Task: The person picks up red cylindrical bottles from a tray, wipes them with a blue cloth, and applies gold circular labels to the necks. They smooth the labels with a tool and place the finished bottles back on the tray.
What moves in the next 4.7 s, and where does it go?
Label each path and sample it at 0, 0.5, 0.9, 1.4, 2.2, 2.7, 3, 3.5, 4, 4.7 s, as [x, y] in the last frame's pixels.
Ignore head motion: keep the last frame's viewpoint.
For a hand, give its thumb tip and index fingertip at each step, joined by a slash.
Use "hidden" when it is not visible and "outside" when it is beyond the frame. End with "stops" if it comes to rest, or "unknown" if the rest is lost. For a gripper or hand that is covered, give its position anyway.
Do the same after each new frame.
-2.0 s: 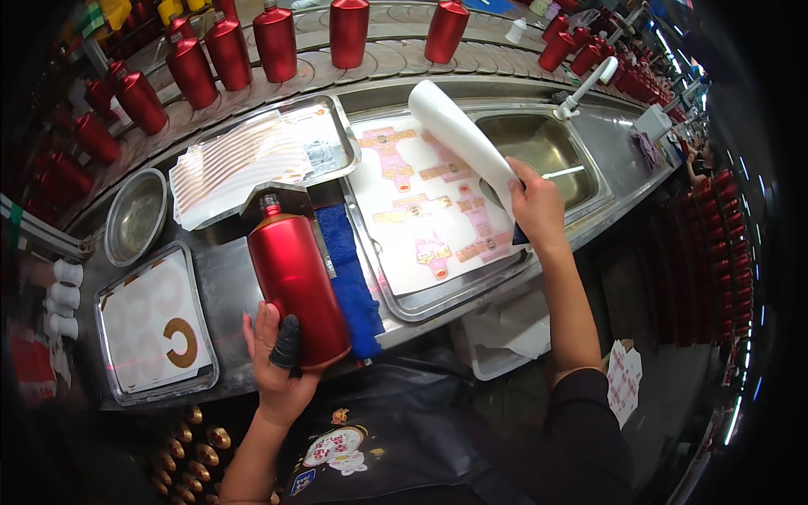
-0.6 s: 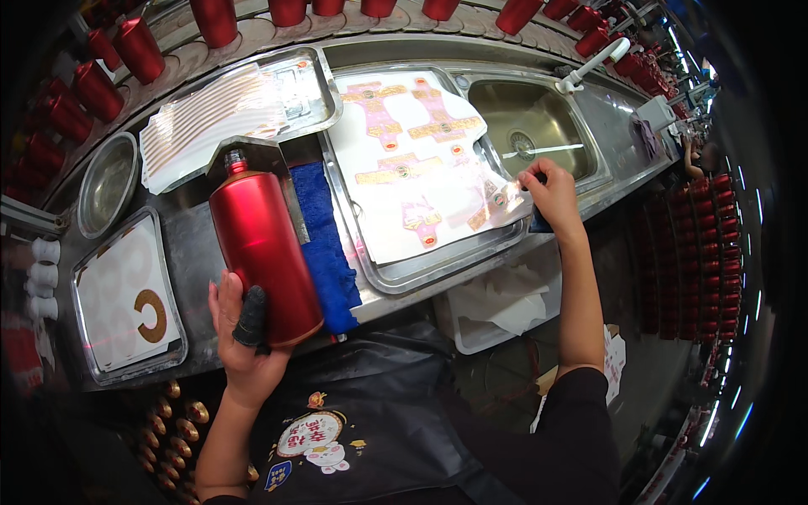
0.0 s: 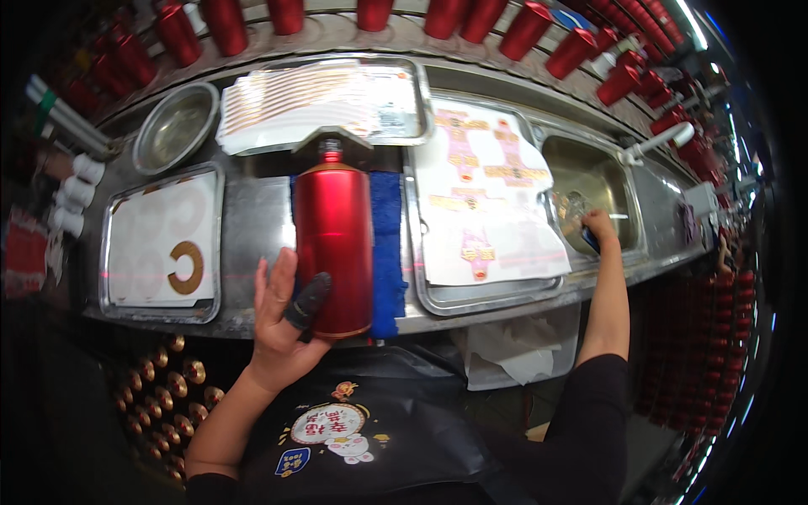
red bottle: [335, 246] [336, 248] [323, 249] [323, 249] [323, 249] [323, 249] [323, 249] [315, 226] stops
cross-shaped pink and gold label: [571, 212] [584, 200] [476, 152] [387, 135] [350, 255] [348, 264] [347, 263] [341, 258] [341, 261] [341, 269]
dark blue squeegee: [590, 239] [610, 234] [584, 198] [524, 157] [441, 339] [444, 344] [435, 335] hidden hidden hidden
left hand: [338, 326]/[328, 277] [354, 338]/[341, 281] [364, 235]/[369, 216] [316, 176]/[303, 180] [268, 288]/[261, 260] [264, 295]/[259, 274] [266, 290]/[260, 266] [329, 301]/[310, 219] [331, 298]/[308, 213] [329, 315]/[309, 239]
right hand: [581, 217]/[583, 221] [603, 187]/[602, 193] [545, 114]/[531, 123] [461, 69]/[427, 79] [411, 265]/[411, 280] [410, 279]/[411, 292] [400, 274]/[400, 280] [340, 305]/[342, 227] [343, 286]/[341, 201] [342, 303]/[330, 225]

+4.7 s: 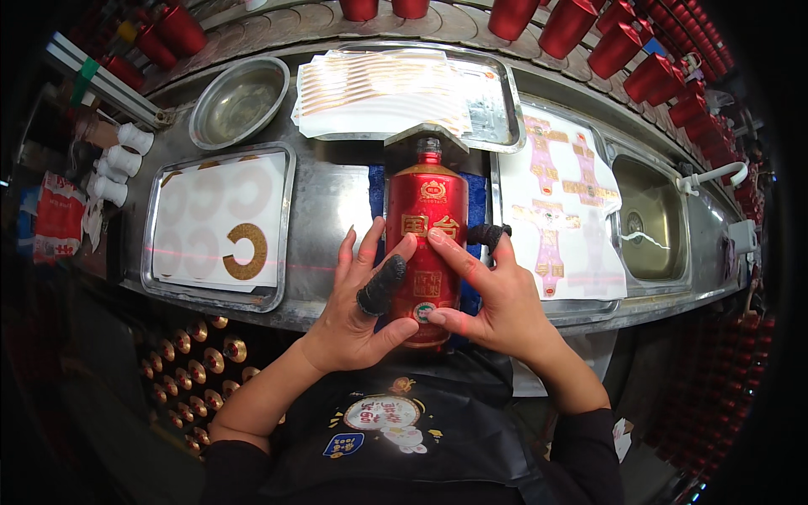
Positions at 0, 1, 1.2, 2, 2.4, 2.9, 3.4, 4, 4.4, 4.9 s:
dark blue squeegee: hidden hidden hidden hidden hidden [438, 311] [399, 148] [499, 182] [428, 262] [386, 363]
left hand: [417, 328]/[416, 256] [404, 312]/[401, 236] [411, 319]/[412, 243] [412, 318]/[415, 242] [409, 325]/[403, 234] [417, 336]/[397, 231] [424, 336]/[382, 222] [419, 280]/[417, 229] [366, 276]/[364, 223] [355, 306]/[349, 245]
right hand: [432, 317]/[432, 239] [454, 290]/[458, 218] [442, 314]/[446, 234] [437, 311]/[446, 224] [487, 268]/[489, 210] [456, 305]/[450, 288] [414, 174]/[386, 143] [480, 204]/[489, 175] [434, 285]/[431, 290] [396, 379]/[393, 382]

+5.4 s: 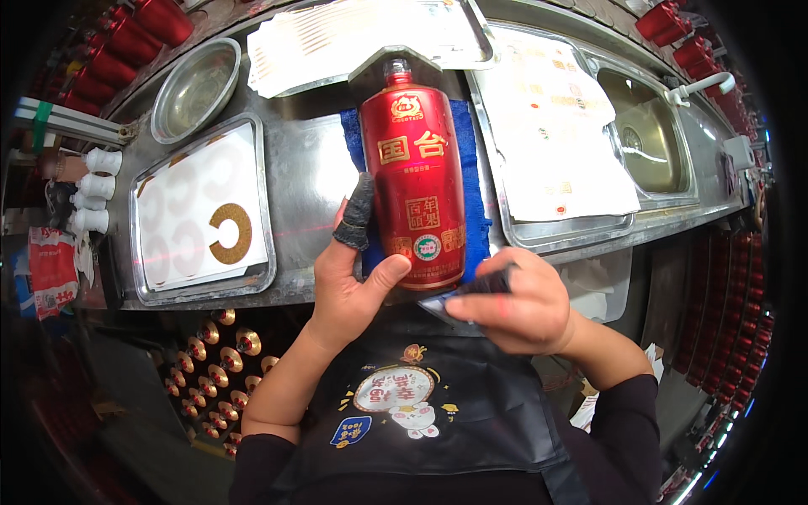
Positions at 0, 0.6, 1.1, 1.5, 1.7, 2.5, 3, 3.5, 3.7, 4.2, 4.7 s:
cross-shaped pink and gold label: [422, 210] [412, 209] [383, 213] [396, 210] [448, 205] [469, 194] [461, 206] [455, 210] [454, 204] [429, 208] [406, 209]
dark blue squeegee: [454, 300] [451, 254] [483, 246] [500, 242] [504, 214] [488, 252] [425, 299] [482, 257] [458, 256] [472, 120] [443, 217]
left hand: [406, 261]/[364, 184] [449, 284]/[383, 172] [432, 286]/[378, 191] [432, 276]/[383, 184] [430, 270]/[395, 192] [435, 274]/[425, 227] [414, 281]/[375, 217] [442, 268]/[398, 190] [445, 279]/[378, 191] [429, 286]/[380, 201] [415, 275]/[371, 198]
right hand: [464, 293]/[452, 292] [456, 270]/[471, 244] [472, 242]/[483, 232] [486, 231]/[500, 219] [491, 213]/[504, 204] [472, 259]/[481, 245] [443, 295]/[432, 287] [483, 279]/[486, 265] [459, 260]/[464, 241] [452, 161]/[460, 141] [456, 212]/[460, 210]

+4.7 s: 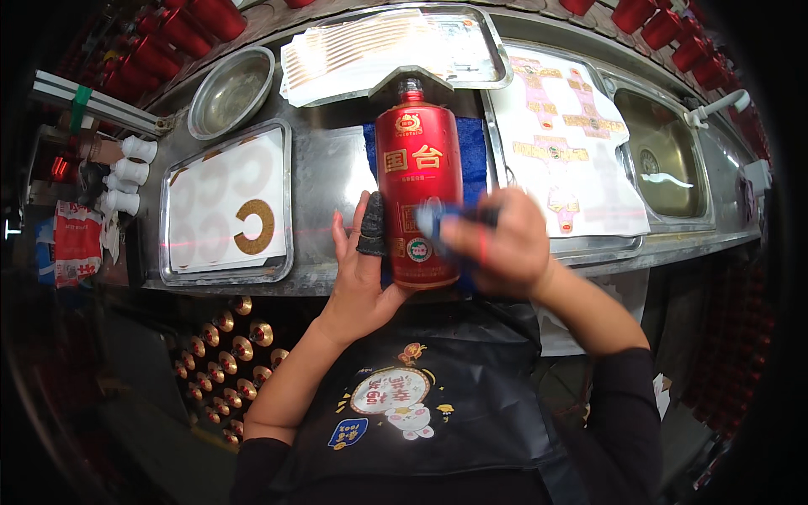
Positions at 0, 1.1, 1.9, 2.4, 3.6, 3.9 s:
red bottle: [420, 189] [427, 193] [443, 172] [225, 454] hidden hidden
cross-shaped pink and gold label: [415, 216] [413, 214] [439, 181] hidden hidden hidden
dark blue squeegee: [444, 223] [493, 191] hidden hidden hidden [434, 181]
left hand: [421, 280]/[385, 204] [391, 168]/[396, 178] [425, 48]/[403, 66] [186, 449]/[172, 433] [277, 430]/[291, 438] [172, 331]/[166, 326]
right hand: [457, 220]/[459, 217] [471, 198]/[484, 194] [449, 253]/[471, 157] [366, 336]/[282, 369] [347, 272]/[290, 226] [419, 129]/[393, 149]

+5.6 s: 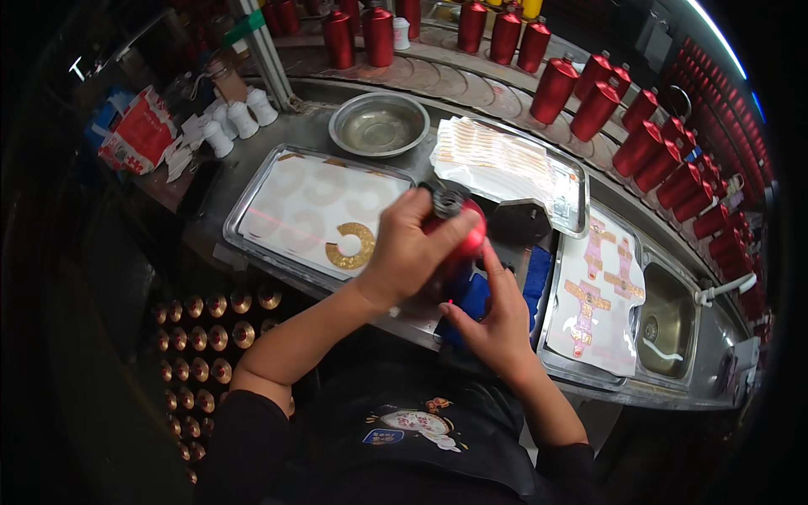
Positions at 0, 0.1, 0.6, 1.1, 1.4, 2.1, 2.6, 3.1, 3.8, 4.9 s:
red bottle: [457, 246] [466, 260] [447, 251] [459, 259] [466, 262] [471, 268] [462, 259] stops
gold C-shaped label: [350, 245] [350, 245] [339, 248] [331, 241] [306, 212] [303, 178] [294, 181] [369, 307] [472, 261] [478, 268]
left hand: [469, 217]/[454, 213] [492, 242]/[473, 230] [317, 258]/[295, 232] [312, 248]/[284, 211] [293, 200]/[271, 179] [297, 170]/[286, 163] [290, 171]/[279, 168] [351, 300]/[335, 231] [422, 240]/[411, 200] [456, 263]/[442, 209]
right hand: [448, 313]/[487, 244] [451, 301]/[491, 238] [449, 306]/[481, 254] [469, 310]/[497, 258] [480, 313]/[500, 267] [486, 306]/[503, 262] [411, 354]/[409, 326] [413, 339]/[411, 321] [506, 246]/[498, 220] [493, 261]/[508, 210]

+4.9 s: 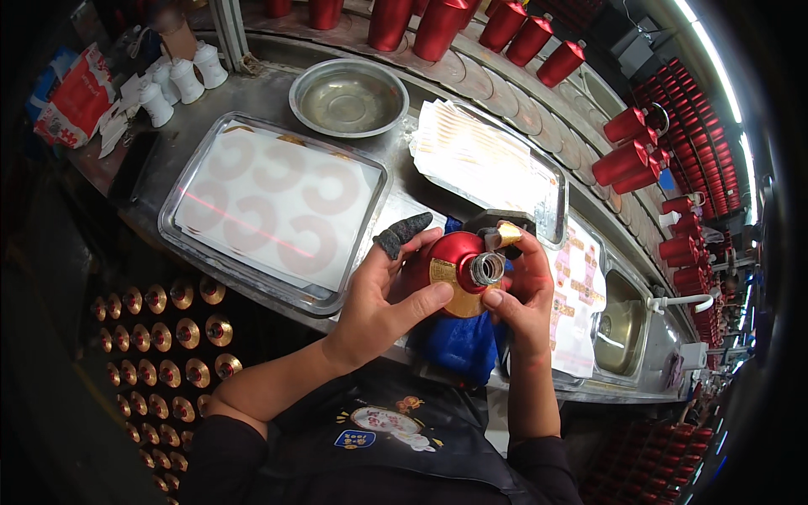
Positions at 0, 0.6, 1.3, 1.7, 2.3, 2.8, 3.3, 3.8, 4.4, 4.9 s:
dark blue squeegee: hidden hidden hidden hidden hidden [504, 345] [514, 317] [515, 331] [487, 348] [495, 344]
left hand: [442, 293]/[428, 221] [441, 278]/[425, 215] [444, 295]/[425, 221] [447, 297]/[427, 228] [441, 325]/[431, 265] [456, 350]/[439, 313] [471, 326]/[480, 303] [454, 339]/[452, 232] [436, 327]/[421, 273] [447, 327]/[450, 293]
right hand: [483, 294]/[502, 229] [485, 279]/[497, 220] [490, 281]/[496, 222] [484, 283]/[492, 227] [472, 301]/[493, 224] [479, 287]/[493, 220] [500, 254]/[484, 223] [488, 281]/[491, 241] [467, 296]/[479, 262] [486, 279]/[492, 244]

